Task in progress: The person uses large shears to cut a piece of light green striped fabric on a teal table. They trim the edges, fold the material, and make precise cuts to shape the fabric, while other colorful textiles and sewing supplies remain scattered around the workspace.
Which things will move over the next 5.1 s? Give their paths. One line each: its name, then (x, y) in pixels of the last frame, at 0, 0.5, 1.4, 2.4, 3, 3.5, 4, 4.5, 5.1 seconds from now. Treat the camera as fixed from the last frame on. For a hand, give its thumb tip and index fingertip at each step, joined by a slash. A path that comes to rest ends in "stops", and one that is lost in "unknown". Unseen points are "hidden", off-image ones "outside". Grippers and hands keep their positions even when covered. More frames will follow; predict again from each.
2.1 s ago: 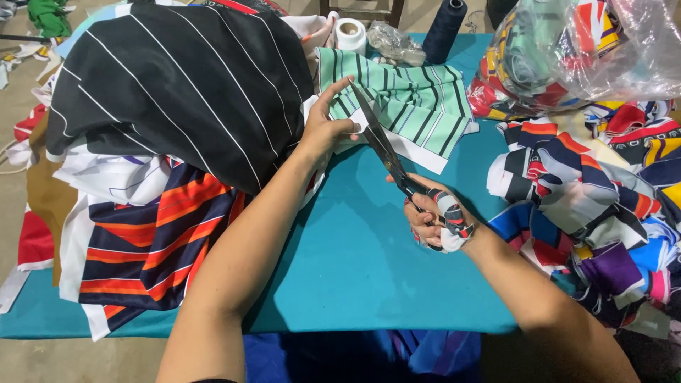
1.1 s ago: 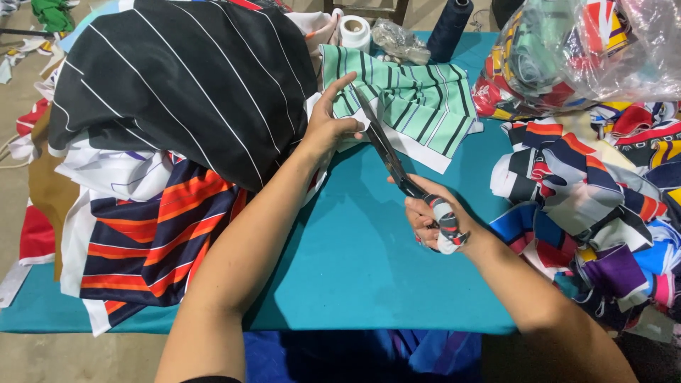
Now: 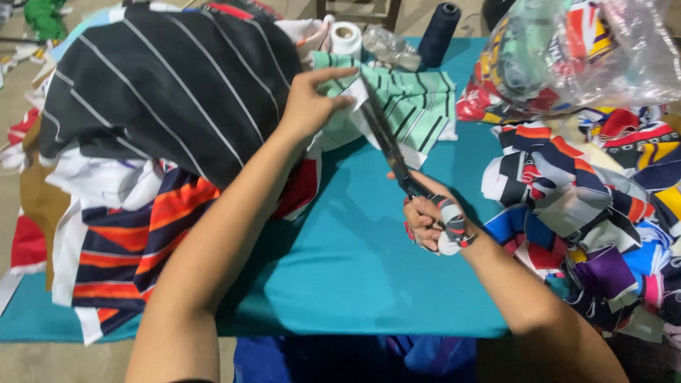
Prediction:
large black shears with cloth-wrapped handle: (400, 168) (390, 176) (383, 173) stops
left hand: (356, 97)/(358, 69) (348, 115)/(340, 78) (356, 136)/(339, 76) (357, 142)/(341, 76) (335, 104)/(335, 83) (344, 119)/(334, 76) (343, 124)/(334, 74) (352, 126)/(334, 72) (357, 137)/(334, 75)
right hand: (415, 202)/(393, 176) (405, 205)/(384, 181) (396, 208)/(379, 187) (389, 214)/(380, 190) (386, 213)/(380, 187) (392, 212)/(381, 187) (404, 230)/(380, 181) (397, 217)/(371, 183) (396, 211)/(381, 183)

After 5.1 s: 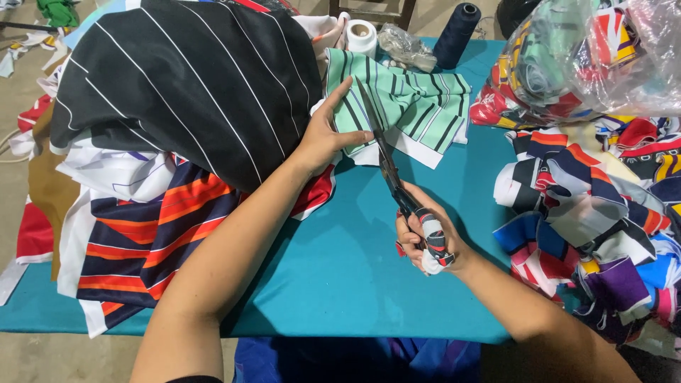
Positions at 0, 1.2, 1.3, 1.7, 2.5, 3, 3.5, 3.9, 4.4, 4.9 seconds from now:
left hand: (370, 139)/(349, 75) (366, 125)/(348, 72) (368, 127)/(349, 72) (369, 135)/(349, 75) (369, 138)/(351, 75) (369, 138)/(350, 75) (359, 116)/(349, 77) (359, 131)/(347, 75) (363, 135)/(352, 76) (363, 136)/(353, 77)
right hand: (408, 216)/(392, 186) (411, 212)/(391, 184) (411, 216)/(389, 186) (410, 207)/(395, 218) (406, 201)/(410, 225) (401, 216)/(387, 191) (399, 219)/(385, 192) (403, 217)/(385, 191) (400, 221)/(384, 199) (398, 219)/(384, 200)

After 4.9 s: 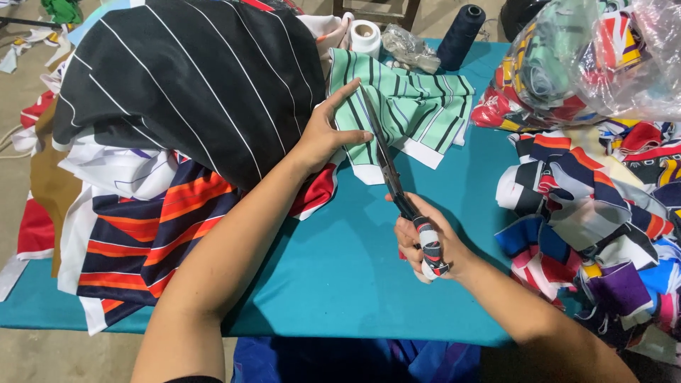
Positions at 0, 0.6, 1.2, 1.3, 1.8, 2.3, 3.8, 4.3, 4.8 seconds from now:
left hand: (366, 136)/(356, 77) (357, 114)/(351, 74) (365, 132)/(357, 78) (365, 132)/(357, 78) (358, 116)/(350, 73) (362, 129)/(353, 79) (367, 130)/(355, 79) (369, 133)/(357, 79) (366, 123)/(355, 79)

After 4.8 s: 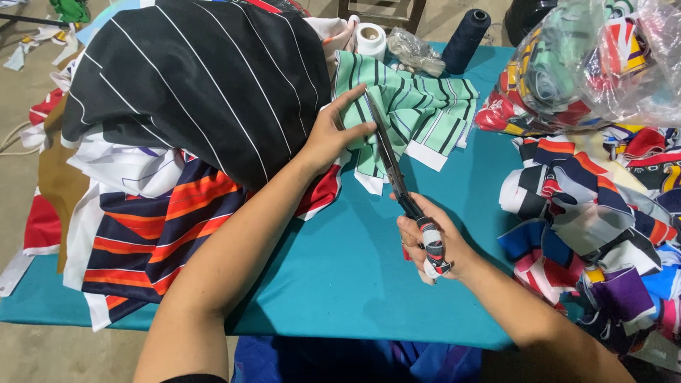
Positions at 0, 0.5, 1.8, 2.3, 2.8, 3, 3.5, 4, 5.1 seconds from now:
left hand: (370, 125)/(360, 82) (373, 129)/(364, 79) (375, 139)/(361, 82) (366, 116)/(359, 80) (369, 133)/(359, 76) (371, 138)/(359, 81) (374, 131)/(362, 83) stops

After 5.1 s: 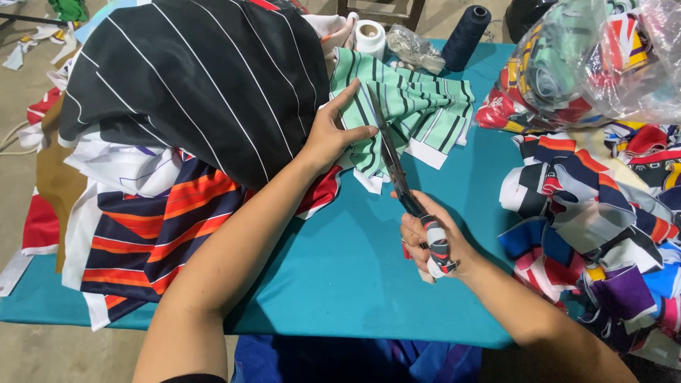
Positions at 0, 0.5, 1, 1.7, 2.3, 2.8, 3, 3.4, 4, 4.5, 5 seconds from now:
left hand: (372, 129)/(355, 76) (373, 128)/(360, 77) (378, 135)/(361, 79) (372, 128)/(360, 77) (372, 130)/(359, 78) (370, 123)/(359, 77) (373, 127)/(362, 75) (368, 115)/(359, 78) (373, 130)/(362, 77) (369, 116)/(360, 78) (371, 128)/(361, 77)

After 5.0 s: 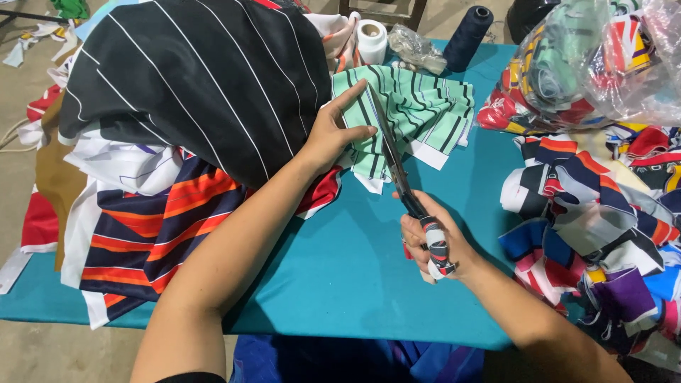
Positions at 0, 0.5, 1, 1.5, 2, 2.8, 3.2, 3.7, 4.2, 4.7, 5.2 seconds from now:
left hand: (372, 128)/(362, 77) (371, 122)/(361, 77) (375, 129)/(363, 77) (373, 130)/(362, 77) (372, 125)/(362, 75) (372, 118)/(362, 79) (373, 128)/(363, 78) (367, 115)/(360, 79) (369, 129)/(362, 76) stops

